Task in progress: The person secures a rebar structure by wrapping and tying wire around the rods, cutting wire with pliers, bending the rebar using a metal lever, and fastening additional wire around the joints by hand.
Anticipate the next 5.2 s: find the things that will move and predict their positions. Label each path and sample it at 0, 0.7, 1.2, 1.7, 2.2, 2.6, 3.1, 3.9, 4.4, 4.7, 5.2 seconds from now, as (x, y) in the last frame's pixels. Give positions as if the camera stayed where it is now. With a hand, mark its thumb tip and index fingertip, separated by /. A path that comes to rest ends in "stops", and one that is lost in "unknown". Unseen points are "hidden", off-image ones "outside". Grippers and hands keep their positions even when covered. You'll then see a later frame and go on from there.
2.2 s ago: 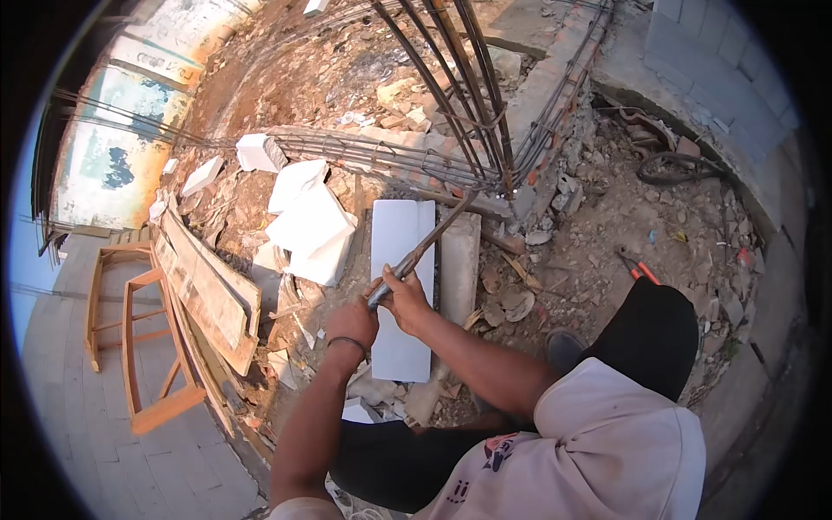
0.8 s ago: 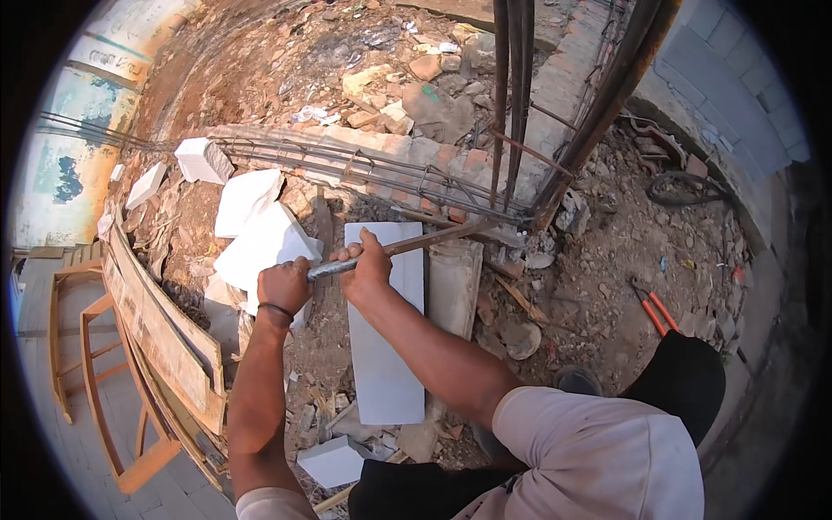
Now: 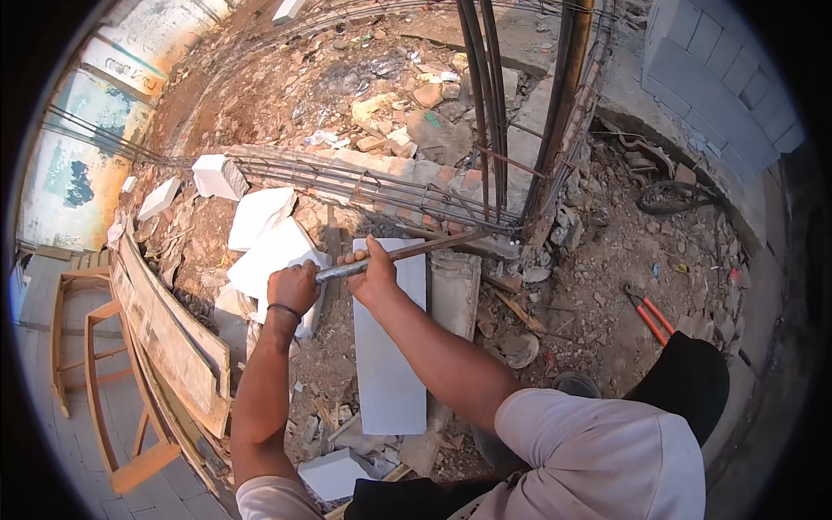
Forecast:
metal rebar bending lever: (400, 253) (467, 367) (614, 313) (720, 221) (588, 144) (632, 182) (628, 163) (547, 350) (468, 336) (473, 334) (429, 316)
left hand: (316, 278)/(309, 275) (465, 423)/(450, 419) (418, 350)/(415, 350) (459, 264)/(454, 271) (407, 217)/(420, 222) (430, 212)/(441, 217) (476, 230)/(479, 228) (508, 364)/(495, 374) (457, 402)/(446, 395) (479, 394)/(467, 393) (408, 361)/(390, 362)
right hand: (373, 235)/(368, 246) (455, 341)/(458, 352) (624, 331)/(628, 307) (712, 234)/(731, 227) (592, 154)/(611, 148) (637, 187)/(646, 182) (642, 176)/(648, 169) (511, 332)/(521, 339) (467, 289)/(466, 303) (466, 275)/(470, 288) (445, 259)/(443, 276)

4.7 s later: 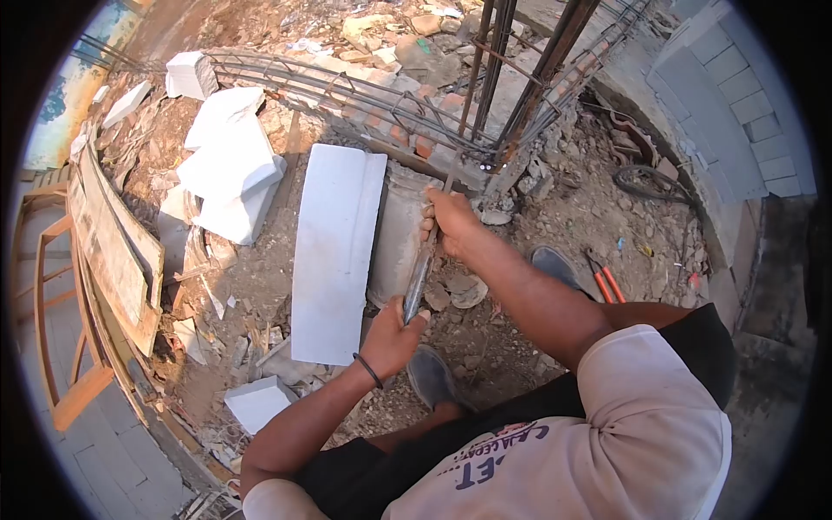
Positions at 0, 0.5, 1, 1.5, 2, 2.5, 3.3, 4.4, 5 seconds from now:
metal rebar bending lever: (425, 250) (379, 223) (371, 191) (368, 178) (362, 165) (367, 181) (420, 173) (645, 277) (630, 280)
left hand: (422, 318)/(409, 317) (349, 269)/(328, 269) (305, 223)/(296, 221) (300, 196)/(295, 192) (300, 171)/(296, 166) (300, 214)/(294, 206) (357, 270)/(350, 250) (482, 286)/(477, 286) (474, 262)/(470, 268)
right hand: (428, 186)/(430, 201) (409, 165)/(402, 183) (395, 153)/(388, 164) (392, 146)/(386, 155) (392, 135)/(390, 144) (391, 152)/(389, 159) (410, 220)/(422, 185) (642, 277)/(645, 270) (679, 252)/(682, 245)

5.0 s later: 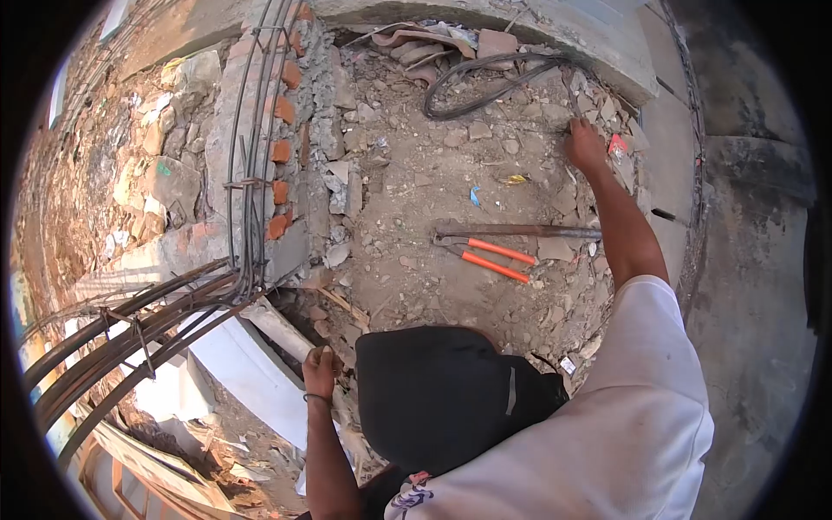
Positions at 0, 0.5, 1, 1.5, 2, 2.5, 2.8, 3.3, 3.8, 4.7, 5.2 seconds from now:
thin piece of tie wire: (573, 109) (574, 128) (334, 403) (215, 434) (208, 395) (220, 414) (212, 410) (209, 386) (207, 362) (201, 361) (206, 354)
left hand: (328, 348)/(332, 349) (313, 323)/(314, 320) (219, 321)/(275, 315) (195, 375)/(210, 349) (215, 326)/(227, 312) (237, 343)/(239, 340) (230, 341)/(232, 337) (221, 313)/(226, 306) (219, 300)/(220, 303) (181, 323)/(201, 294) (172, 306)/(206, 283)
right hand: (572, 137)/(573, 124) (583, 160)/(581, 152) (471, 273)/(465, 258) (252, 405)/(258, 384) (225, 386)/(218, 370) (257, 377)/(256, 362) (248, 378)/(248, 361) (222, 366)/(222, 350) (212, 337)/(214, 328) (210, 330)/(215, 320) (218, 330)/(218, 322)

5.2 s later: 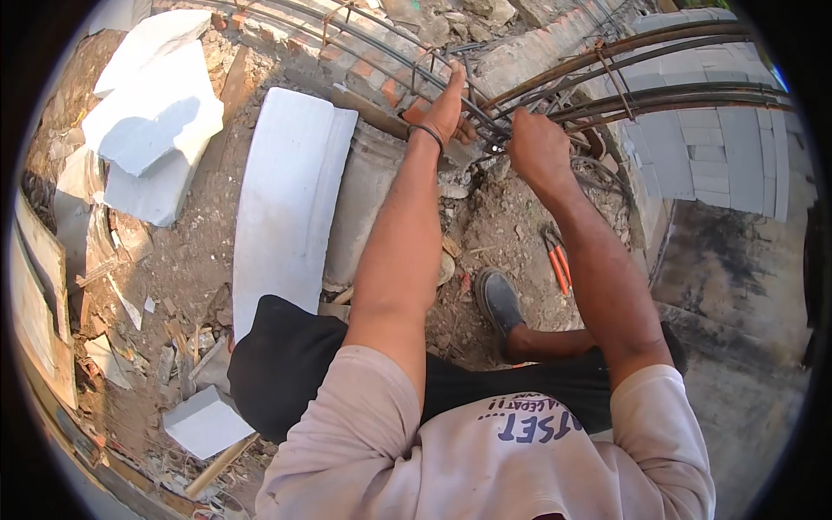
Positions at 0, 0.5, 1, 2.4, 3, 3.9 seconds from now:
thin piece of tie wire: (494, 130) (493, 128) (481, 120) (482, 122) (487, 120) (489, 126)
left hand: (450, 66)/(483, 100) (471, 68)/(476, 105) (453, 95)/(452, 95) (460, 105)/(461, 100) (472, 107)/(478, 113) (476, 129)/(467, 120)

